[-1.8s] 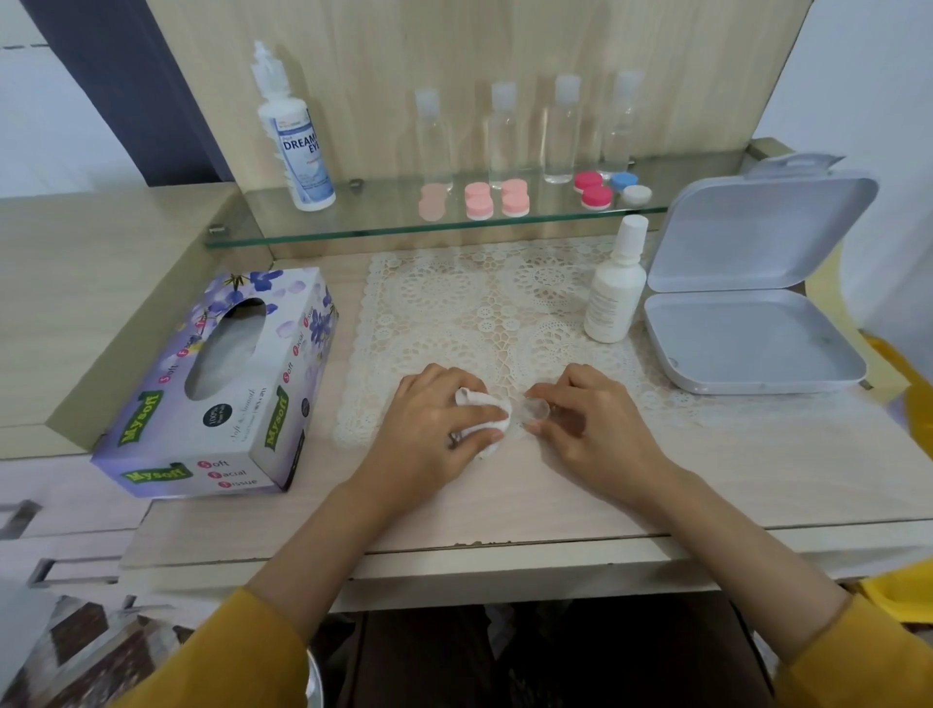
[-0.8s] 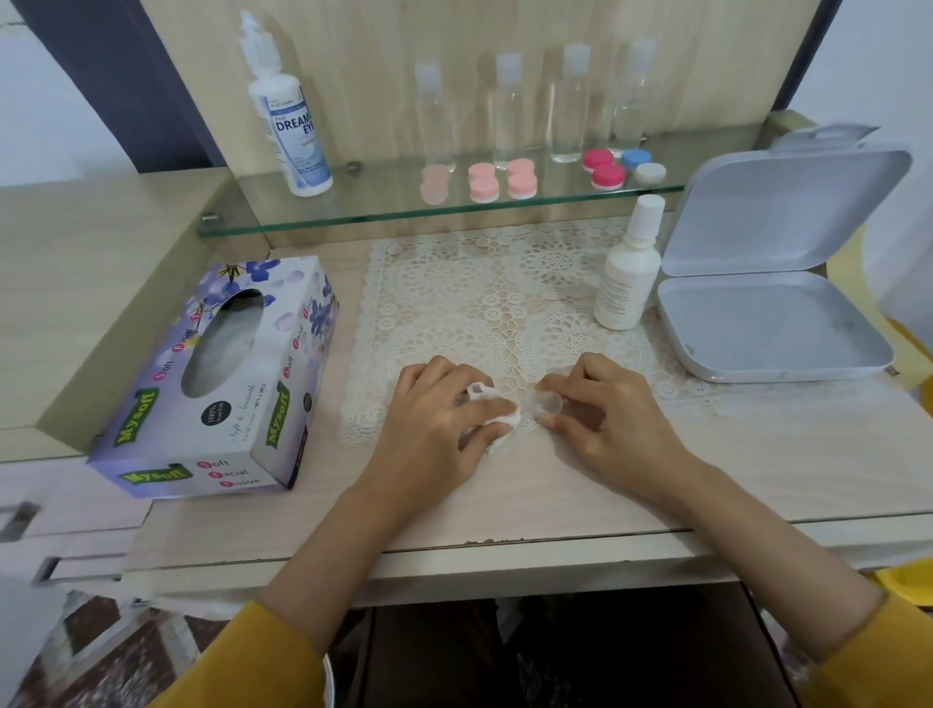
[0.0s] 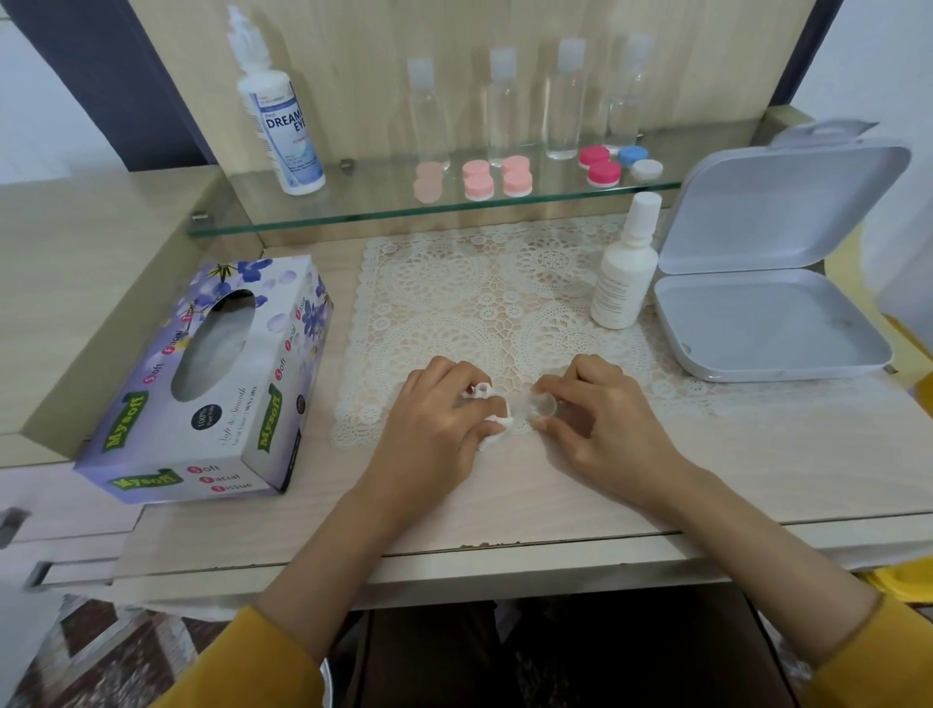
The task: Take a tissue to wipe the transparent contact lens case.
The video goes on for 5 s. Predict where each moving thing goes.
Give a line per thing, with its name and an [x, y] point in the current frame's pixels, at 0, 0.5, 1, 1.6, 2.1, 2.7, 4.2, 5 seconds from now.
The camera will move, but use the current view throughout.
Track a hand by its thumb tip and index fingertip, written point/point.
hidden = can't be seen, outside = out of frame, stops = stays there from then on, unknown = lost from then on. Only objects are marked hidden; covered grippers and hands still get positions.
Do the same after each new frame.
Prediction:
crumpled white tissue: [488, 407] [494, 415] [510, 402] [615, 389] [574, 393] [570, 420] [605, 416] [562, 434]
transparent contact lens case: [531, 407] [531, 397] [483, 394] [498, 388] [525, 400] [527, 412] [527, 391] [541, 388]
left hand: [494, 408]/[495, 408] [497, 395]/[500, 386] [503, 387]/[509, 380] [492, 391]/[494, 358] [532, 420]/[530, 382] [528, 426]/[528, 393] [522, 397]/[522, 376] [559, 409]/[531, 371]
right hand: [539, 419]/[538, 404] [537, 405]/[531, 384] [531, 388]/[533, 348] [610, 370]/[628, 367] [554, 391]/[553, 394] [553, 425]/[550, 422] [595, 384]/[588, 383] [567, 402]/[557, 378]

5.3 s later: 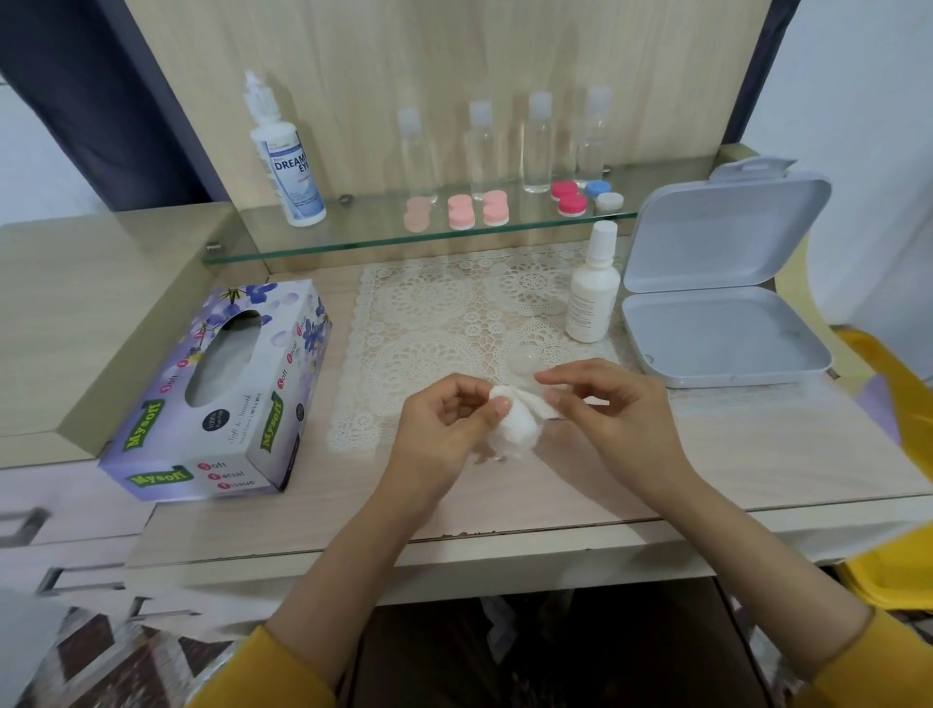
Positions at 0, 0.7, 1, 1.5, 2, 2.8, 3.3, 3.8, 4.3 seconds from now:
crumpled white tissue: [516, 419] [496, 442] [496, 445] [495, 453] [508, 438] [572, 424] [569, 426] [564, 429] [573, 426]
transparent contact lens case: [542, 396] [532, 401] [531, 400] [527, 399] [540, 391] [513, 390] [517, 395] stops
left hand: [510, 404]/[507, 400] [507, 412]/[512, 386] [506, 409]/[511, 389] [512, 420]/[509, 388] [514, 396]/[519, 375] [513, 390]/[513, 364] [511, 396]/[516, 374] stops
right hand: [541, 393]/[537, 377] [538, 402]/[529, 383] [536, 404]/[527, 385] [536, 403]/[527, 383] [502, 417]/[532, 347] [541, 393]/[560, 391] [547, 390]/[542, 356] [528, 400]/[542, 379] [550, 388]/[550, 381]

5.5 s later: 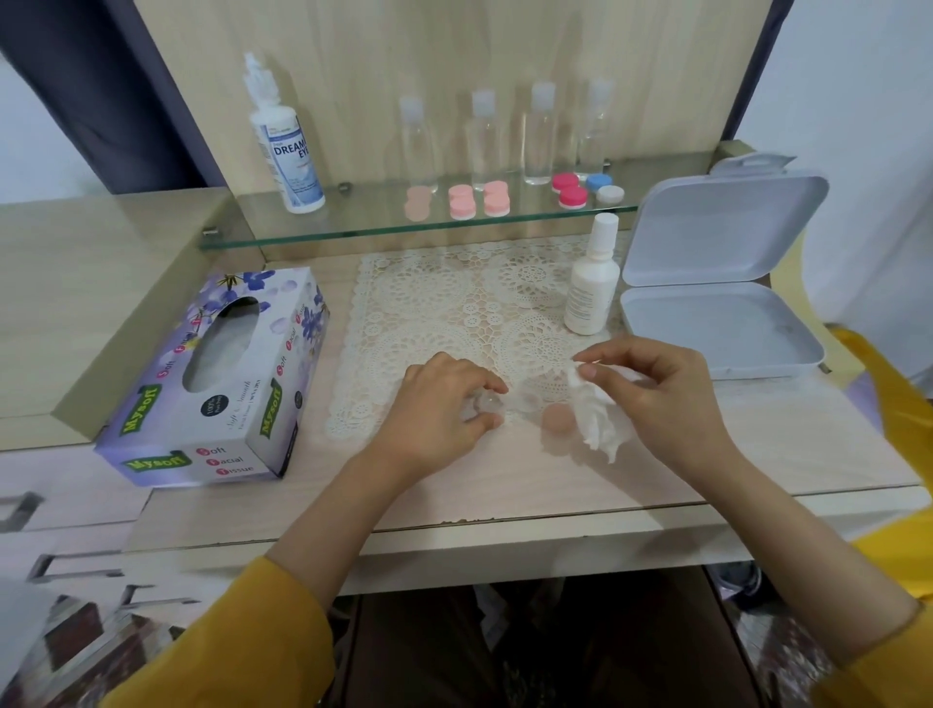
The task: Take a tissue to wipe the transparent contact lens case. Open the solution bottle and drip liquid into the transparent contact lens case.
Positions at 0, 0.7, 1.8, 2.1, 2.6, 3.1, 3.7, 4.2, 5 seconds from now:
crumpled white tissue: [598, 409] [380, 469] [257, 687] [268, 690] [268, 690] [268, 690] hidden hidden hidden
small white solution bottle: [592, 290] [592, 290] [592, 290] [592, 290] [592, 290] [592, 290] [592, 290] [592, 290] [558, 351]
white bottle cap: [604, 234] [604, 234] [604, 234] [604, 234] [604, 234] [604, 234] [604, 234] [604, 233] [565, 291]
left hand: [503, 406]/[508, 381] [248, 539]/[255, 517] outside outside outside [306, 514]/[317, 504] [452, 422]/[426, 363] [456, 427]/[430, 359] [471, 345]/[464, 314]
right hand: [579, 367]/[577, 362] [284, 494]/[247, 492] [145, 699]/outside outside/[160, 700] outside [344, 524]/[342, 472] [590, 358]/[595, 326] [565, 293]/[610, 267] [539, 355]/[559, 320]

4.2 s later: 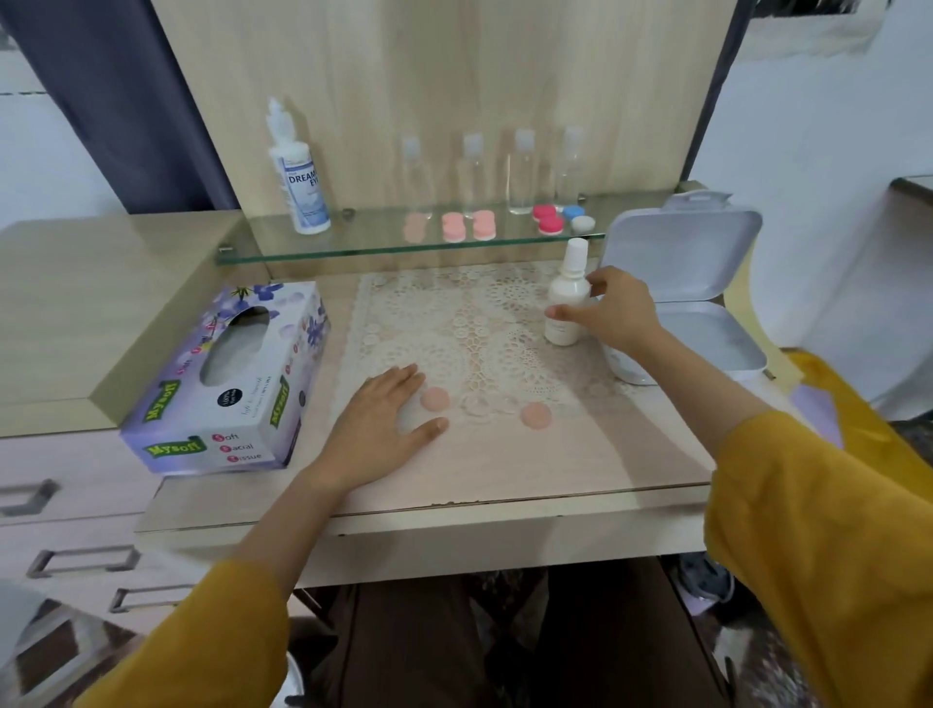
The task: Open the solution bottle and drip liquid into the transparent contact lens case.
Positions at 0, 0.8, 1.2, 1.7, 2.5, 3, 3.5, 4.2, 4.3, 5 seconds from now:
small white solution bottle: [567, 305] [536, 356] [535, 356] [535, 356] [536, 357] [541, 354] [549, 367] [529, 367] stops
white bottle cap: [576, 255] [542, 303] [540, 304] [540, 302] [483, 290] [385, 372] stops
left hand: [446, 421]/[422, 365] [460, 348]/[454, 322] [541, 307]/[564, 288] [522, 296]/[559, 281] [501, 288]/[496, 277] [417, 358]/[401, 343] [488, 413]/[479, 387] [485, 417]/[476, 395] stops
right hand: [543, 307]/[583, 286] [519, 359]/[537, 330] [520, 370]/[534, 331] [522, 371]/[536, 330] [519, 372]/[542, 336] [525, 369]/[542, 333] [552, 388]/[533, 340] [548, 381]/[511, 345] [544, 379]/[509, 345] [539, 376]/[507, 334]

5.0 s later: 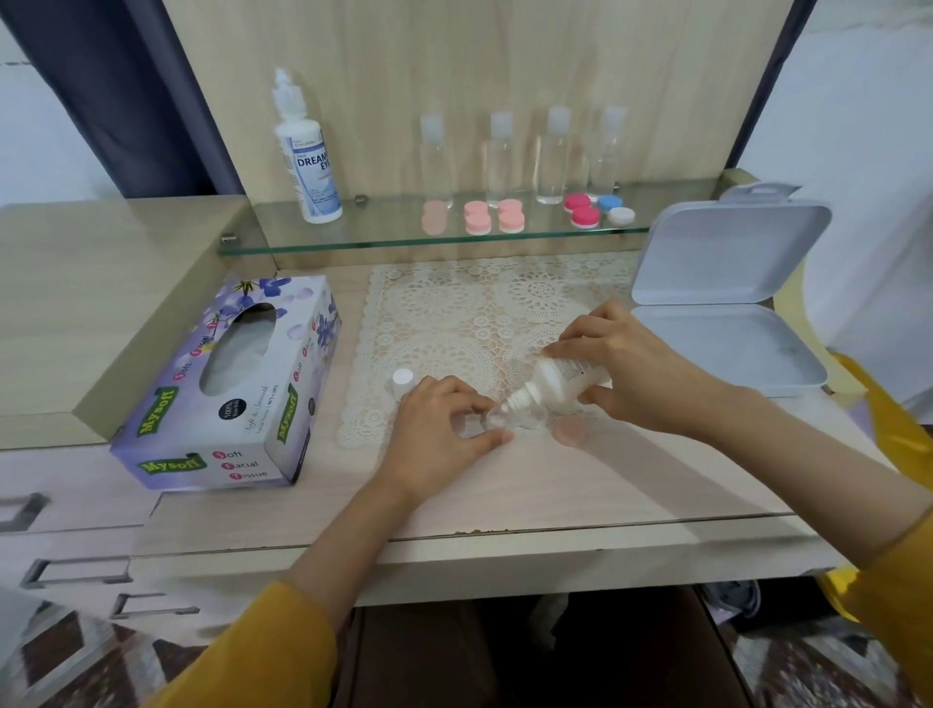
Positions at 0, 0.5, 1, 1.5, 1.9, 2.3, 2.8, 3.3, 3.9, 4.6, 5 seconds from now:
small white solution bottle: [564, 378] [596, 370] [595, 375] [595, 377] [595, 377] [600, 354] [591, 361] [590, 365] [592, 364] stops
white bottle cap: [402, 381] [402, 381] [402, 381] [402, 381] [402, 381] [402, 381] [405, 384] [516, 315] [605, 303] [607, 302] [610, 295]
left hand: [513, 430]/[502, 408] [511, 431]/[501, 407] [513, 430]/[499, 407] [511, 431]/[501, 408] [512, 430]/[501, 408] [511, 429]/[501, 397] [410, 388]/[411, 350] [529, 325]/[527, 292] [596, 309]/[637, 275] [612, 300]/[628, 282] [561, 290]/[563, 282]
right hand: [573, 387]/[539, 340] [609, 387]/[569, 337] [616, 401]/[575, 354] [615, 400]/[577, 357] [611, 399]/[577, 354] [588, 378]/[595, 318] [574, 374]/[605, 324] [576, 382]/[608, 322] [577, 380]/[608, 321] [577, 380]/[609, 321] [577, 372]/[608, 322]

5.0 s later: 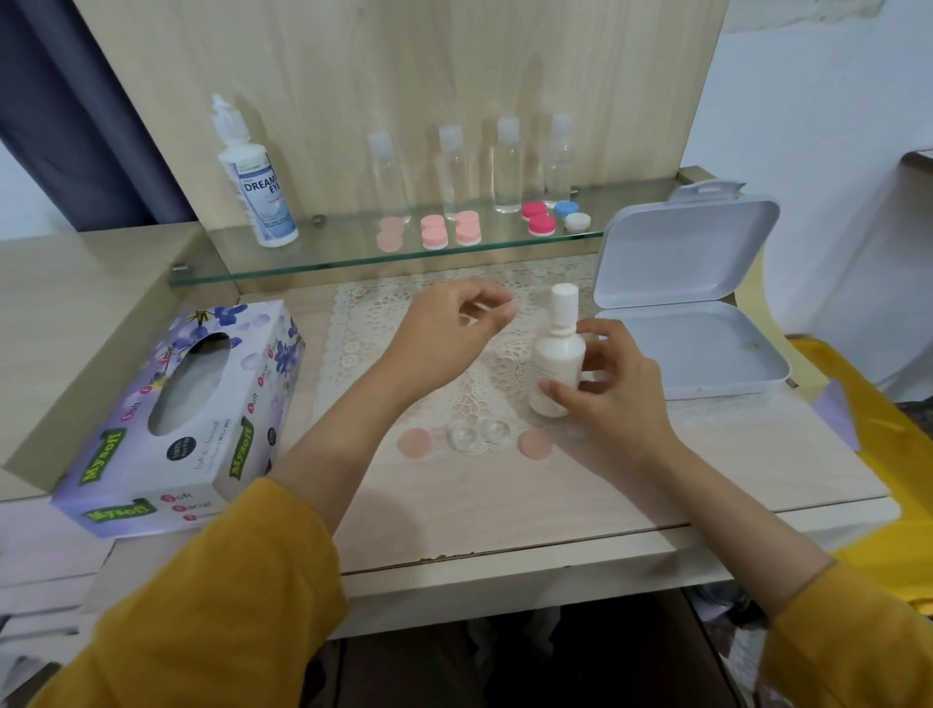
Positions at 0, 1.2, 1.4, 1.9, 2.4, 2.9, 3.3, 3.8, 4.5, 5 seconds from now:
small white solution bottle: [555, 371] [571, 322] stops
white bottle cap: [564, 305] [583, 265] stops
pale pink lens case lid: [415, 442] [408, 441] [418, 435] [464, 431] stops
pale pink lens case lid: [535, 444] hidden hidden hidden hidden hidden hidden hidden [522, 420] [499, 432]
left hand: [514, 303]/[517, 294] [431, 452]/[430, 423] [431, 447]/[429, 422] [481, 443]/[474, 412] [484, 447]/[474, 406] [495, 446]/[472, 407] [477, 439]/[478, 411] [480, 442]/[469, 419] [478, 444]/[475, 410] [477, 445]/[474, 413]
right hand: [539, 384]/[566, 331] [495, 430]/[503, 390] [488, 443]/[489, 404] [488, 434]/[487, 418] [487, 439]/[488, 419] [485, 440]/[488, 417] [486, 442]/[487, 419] [488, 441]/[489, 415] [525, 432]/[503, 409] [490, 428]/[498, 424]

